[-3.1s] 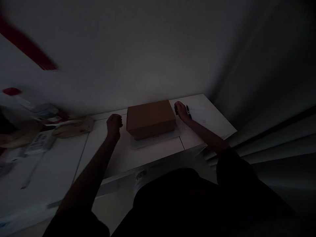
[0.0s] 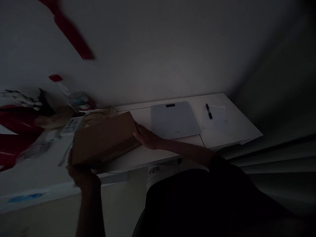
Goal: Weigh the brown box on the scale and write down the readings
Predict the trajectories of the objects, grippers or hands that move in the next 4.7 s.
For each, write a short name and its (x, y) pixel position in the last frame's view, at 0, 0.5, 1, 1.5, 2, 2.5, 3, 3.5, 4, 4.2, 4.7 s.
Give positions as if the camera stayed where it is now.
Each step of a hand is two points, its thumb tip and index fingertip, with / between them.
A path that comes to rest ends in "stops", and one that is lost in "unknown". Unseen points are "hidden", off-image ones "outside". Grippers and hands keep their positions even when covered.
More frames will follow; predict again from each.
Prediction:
brown cardboard box: (105, 141) (111, 139) (157, 116) stops
black pen: (209, 111) (209, 111) (209, 111) (208, 111) (209, 107) (220, 103) (218, 103) (218, 103) (218, 106) (212, 111) (210, 115)
right hand: (132, 131)/(129, 119) (135, 131)/(136, 118) (183, 116)/(184, 120) (208, 108)/(209, 106) (213, 104)/(209, 102) (210, 100)/(210, 104) (208, 103)/(211, 107) (209, 103)/(211, 107) (209, 102)/(211, 106) (209, 105)/(208, 105) (209, 110)/(204, 108)

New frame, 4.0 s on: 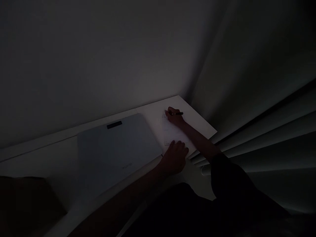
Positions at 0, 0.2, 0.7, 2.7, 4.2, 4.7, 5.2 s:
brown cardboard box: (28, 207) (28, 207) (28, 207) hidden (109, 152) (109, 152) (104, 154)
black pen: (175, 114) (170, 120) (170, 123) stops
right hand: (165, 111)/(168, 115) (166, 114)/(165, 114) (168, 119)/(162, 116) outside (145, 135)/(145, 121) (144, 136)/(144, 123) (143, 137)/(144, 123)

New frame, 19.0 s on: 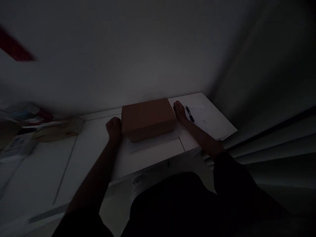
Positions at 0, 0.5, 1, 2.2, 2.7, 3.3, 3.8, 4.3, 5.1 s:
brown cardboard box: (149, 119) (149, 119) (149, 119) (58, 157) (50, 169) (47, 167) (52, 165) (52, 165) hidden
black pen: (190, 114) (190, 114) (190, 114) (190, 114) (190, 114) (190, 114) (190, 114) (189, 115) (200, 102)

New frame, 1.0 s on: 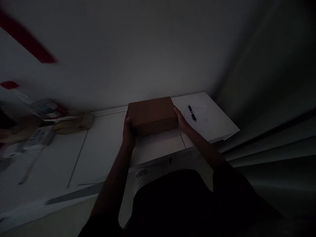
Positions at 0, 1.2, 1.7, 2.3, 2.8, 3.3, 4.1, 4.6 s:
brown cardboard box: (153, 116) (74, 146) (67, 155) (65, 153) (70, 150) (70, 150) hidden hidden
black pen: (192, 113) (192, 113) (192, 113) (192, 113) (192, 113) (191, 113) (202, 101) (199, 103)
left hand: (129, 118)/(134, 110) (38, 166)/(46, 154) (32, 175)/(35, 163) (32, 176)/(2, 170) (160, 145)/(165, 143) (201, 140)/(204, 136) (201, 141)/(205, 135) (202, 142)/(205, 136)

